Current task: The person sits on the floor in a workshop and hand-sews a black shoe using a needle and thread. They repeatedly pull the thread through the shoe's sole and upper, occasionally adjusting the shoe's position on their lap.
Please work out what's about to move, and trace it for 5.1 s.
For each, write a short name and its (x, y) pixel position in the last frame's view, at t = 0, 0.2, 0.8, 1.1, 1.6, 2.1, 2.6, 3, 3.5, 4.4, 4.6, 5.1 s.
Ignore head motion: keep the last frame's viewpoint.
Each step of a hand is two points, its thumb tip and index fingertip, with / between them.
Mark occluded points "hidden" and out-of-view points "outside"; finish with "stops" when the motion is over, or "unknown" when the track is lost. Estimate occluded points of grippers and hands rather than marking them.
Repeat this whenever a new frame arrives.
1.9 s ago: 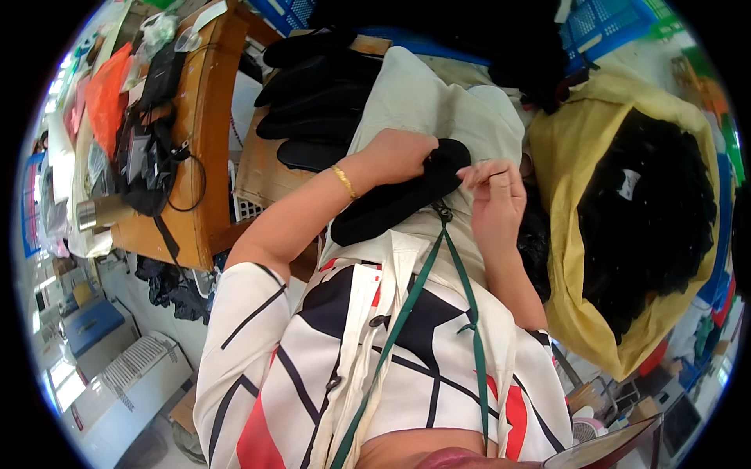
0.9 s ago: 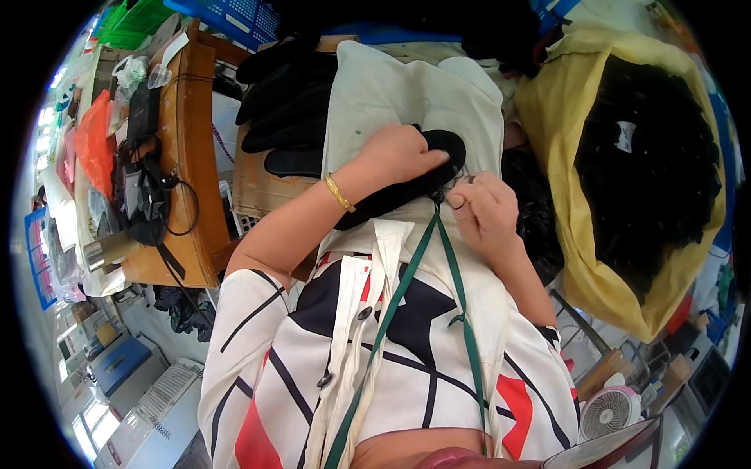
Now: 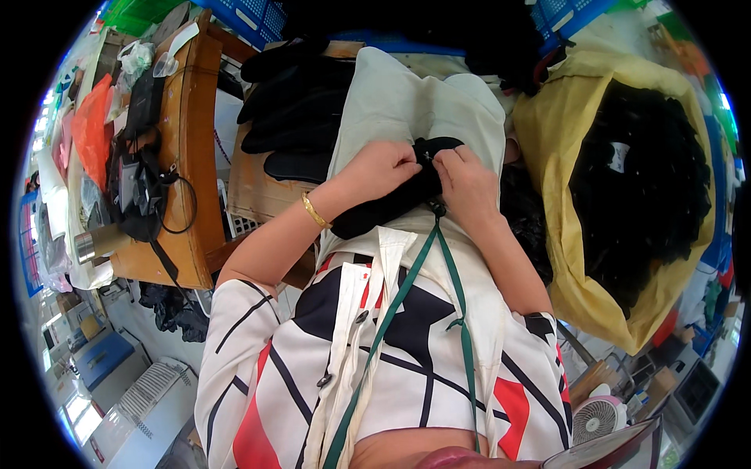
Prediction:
needle with black thread: (431, 161) (425, 158) (547, 215) (554, 208) (626, 234) (652, 322) (461, 188) (427, 157) (544, 163) (603, 183) (624, 189) (510, 165)
left hand: (419, 164)/(412, 168) (415, 153)/(409, 158) (414, 152)/(410, 157) (421, 164)/(418, 154) (429, 158)/(417, 153) (446, 176)/(426, 173) (417, 164)/(411, 168) (418, 154)/(415, 158) (426, 166)/(423, 166) (425, 162)/(421, 161) (432, 163)/(428, 163) (430, 153)/(423, 152)
right hand: (439, 164)/(441, 164) (435, 161)/(437, 161) (551, 210)/(548, 212) (558, 205)/(556, 213) (628, 242)/(628, 232) (619, 362)/(629, 344) (468, 195)/(469, 190) (436, 161)/(437, 161) (543, 167)/(538, 165) (603, 187)/(599, 188) (629, 193)/(624, 193) (511, 172)/(513, 173)

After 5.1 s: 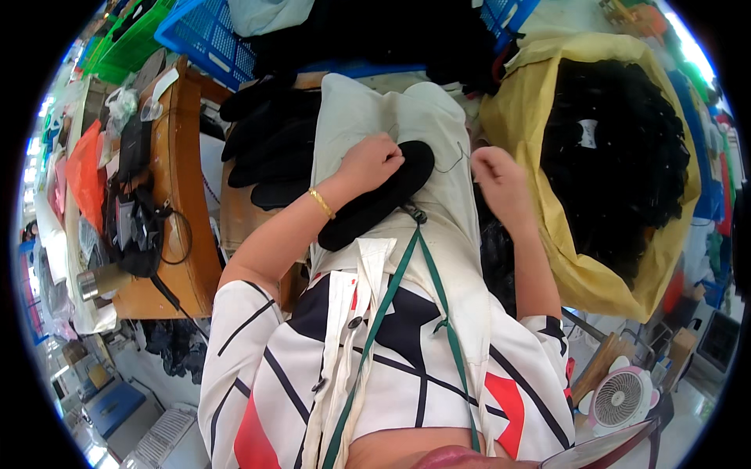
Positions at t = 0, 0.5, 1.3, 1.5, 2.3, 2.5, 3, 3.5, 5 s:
thread snips on green strap: (414, 212) (414, 212) (416, 169) (416, 169) (417, 172) (418, 172) (417, 171) (441, 206) (427, 213)
left hand: (399, 160)/(393, 161) (400, 156)/(399, 159) (400, 156)/(399, 159) (399, 156)/(399, 160) (393, 174)/(399, 158) (393, 174)/(398, 160) (396, 176)/(399, 166) (393, 170)/(414, 157) (386, 190)/(372, 186)
right hand: (475, 161)/(477, 161) (412, 190)/(432, 185) (413, 172)/(422, 169) (412, 170)/(421, 167) (415, 172)/(424, 172) (414, 172)/(424, 171) (412, 173)/(424, 173) (441, 194)/(444, 184) (593, 214)/(593, 218)

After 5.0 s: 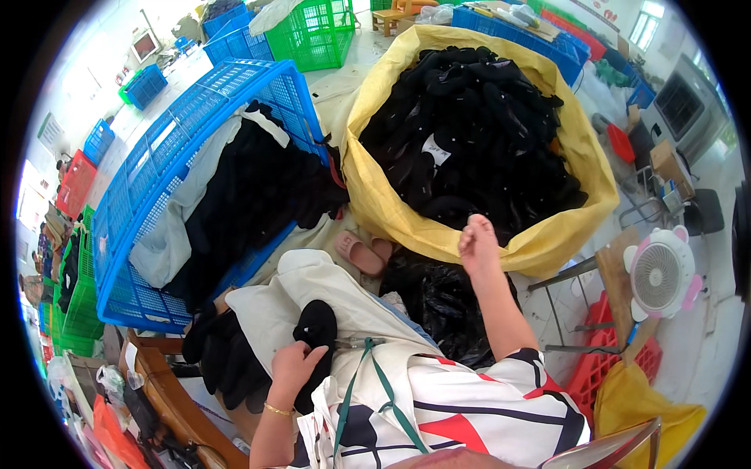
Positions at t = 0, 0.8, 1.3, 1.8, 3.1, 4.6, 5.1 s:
black cloth shoe: (313, 349) (293, 352) (293, 328) hidden hidden hidden hidden
needle with black thread: hidden hidden hidden hidden (309, 343) (322, 355) (324, 358)
small black bow ornament: hidden hidden hidden (323, 333) (309, 344) (318, 362) (323, 365)
left hand: (317, 350)/(308, 355) (307, 370)/(301, 368) (301, 344)/(296, 338) (321, 334)/(315, 335) (310, 350)/(312, 344) (314, 366)/(307, 360) (319, 370)/(311, 361)
right hand: (471, 217)/(475, 219) (320, 323)/(339, 326) (345, 304)/(349, 312) (412, 236)/(405, 241) (318, 336)/(313, 332) (330, 353)/(325, 354) (330, 359)/(330, 360)

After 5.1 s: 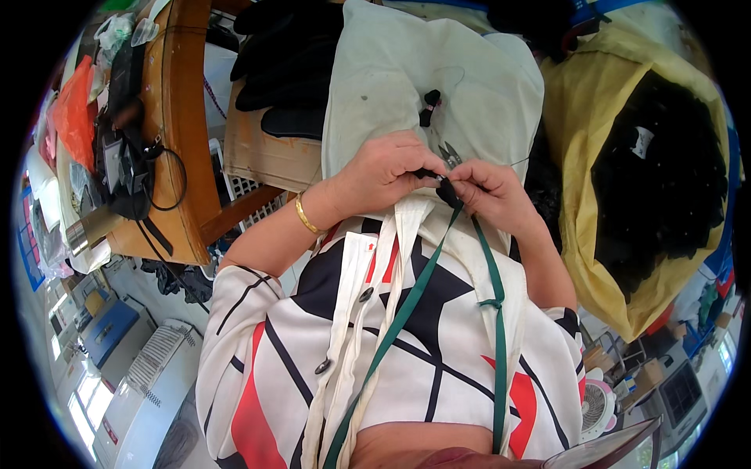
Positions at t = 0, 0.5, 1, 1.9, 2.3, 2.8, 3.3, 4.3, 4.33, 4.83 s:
black cloth shoe: (293, 123) (293, 123) (293, 123) (293, 123) (293, 123) (293, 123) (293, 123) (308, 120) (303, 118) (295, 81)
needle with black thread: (446, 177) (444, 179) (452, 164) (500, 174) (691, 249) (456, 139) (456, 134) hidden hidden hidden
small black bow ornament: (439, 184) (436, 187) (441, 173) (454, 181) (426, 154) (439, 152) (447, 137) (473, 124) (471, 120) (510, 133)
left hand: (428, 183)/(438, 171) (429, 192)/(434, 180) (436, 178)/(438, 171) (451, 188)/(454, 176) (424, 159)/(423, 154) (435, 157)/(440, 155) (433, 142)/(442, 142) (330, 139)/(336, 122) (329, 138)/(334, 121) (282, 94)/(287, 78)
right hand: (453, 186)/(449, 186) (450, 184)/(440, 178) (453, 178)/(460, 168) (508, 171)/(495, 183) (690, 247)/(683, 252) (455, 151)/(451, 148) (462, 139)/(456, 138) (473, 121)/(469, 123) (474, 119)/(469, 122) (514, 131)/(508, 131)

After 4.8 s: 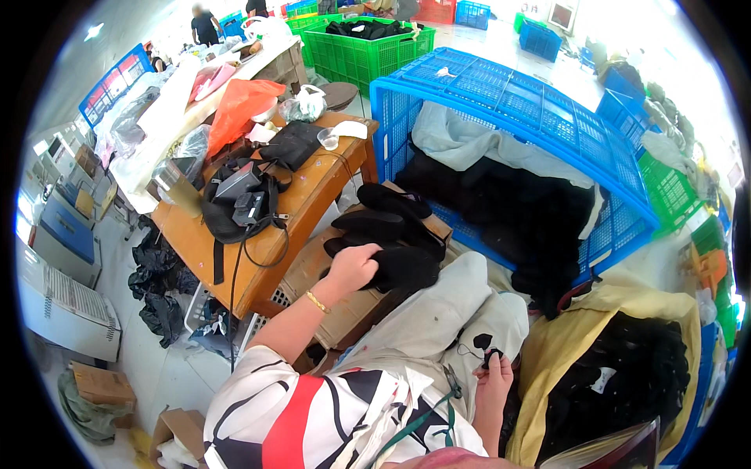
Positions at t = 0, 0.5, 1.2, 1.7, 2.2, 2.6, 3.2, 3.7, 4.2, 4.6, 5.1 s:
black cloth shoe: (387, 265) (418, 343) (414, 333) (427, 328) (430, 315) (430, 313) (432, 312) (433, 313) (431, 313) (418, 321) (409, 329)
needle with black thread: hidden hidden hidden hidden (451, 337) (444, 330) (439, 330) (439, 332) (439, 330) (452, 322) (451, 328)
small black bow ornament: (492, 356) (485, 350) (477, 329) (487, 312) hidden hidden hidden hidden hidden hidden hidden
left hand: (374, 266)/(381, 259) (418, 337)/(413, 333) (424, 360)/(429, 343) (448, 334)/(440, 342) (437, 319)/(442, 316) (437, 321)/(440, 314) (438, 322)/(441, 316) (438, 322)/(443, 318) (437, 324)/(442, 319) (441, 341)/(444, 337) (450, 351)/(449, 348)
right hand: (495, 355)/(491, 355) (488, 351)/(482, 350) (477, 327)/(470, 329) (488, 311)/(481, 314) (452, 346)/(448, 343) (446, 340)/(444, 337) (443, 341)/(441, 339) (442, 341)/(442, 337) (441, 336)/(443, 336) (455, 329)/(457, 323) (466, 320)/(466, 323)

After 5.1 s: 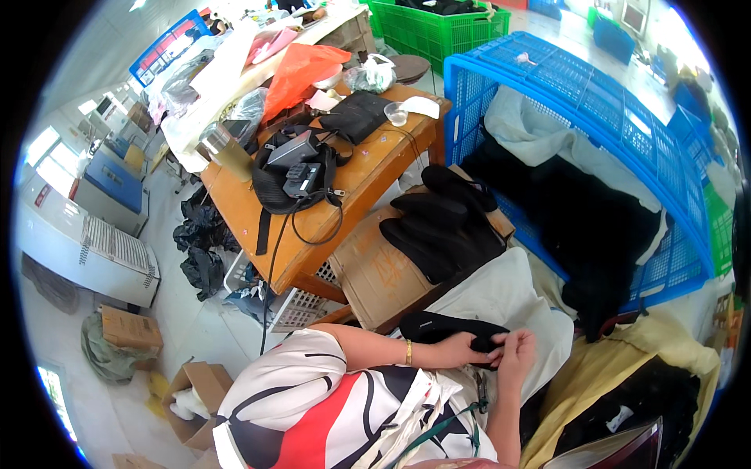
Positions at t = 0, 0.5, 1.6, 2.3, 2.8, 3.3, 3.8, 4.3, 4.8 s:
black cloth shoe: (455, 333) (505, 330) (508, 336) (506, 331) (511, 343) (503, 347) stops
needle with black thread: (498, 339) (623, 436) hidden hidden hidden (574, 462) (502, 383) (494, 373) (494, 372)
small black bow ornament: hidden hidden hidden (512, 369) (505, 377) (484, 361) (486, 366) stops
left hand: (491, 362)/(490, 358) (488, 367)/(493, 354) (493, 376)/(499, 366) (501, 373)/(503, 365) (492, 379)/(500, 371) (488, 368)/(490, 361) (491, 360)/(490, 360) stops
right hand: (515, 335)/(514, 337) (619, 436)/(615, 438) (562, 452)/(572, 438) (562, 435)/(565, 424) (574, 457)/(574, 449) (571, 462)/(572, 458) (504, 393)/(505, 387) (493, 389)/(496, 382) (493, 387)/(495, 380)

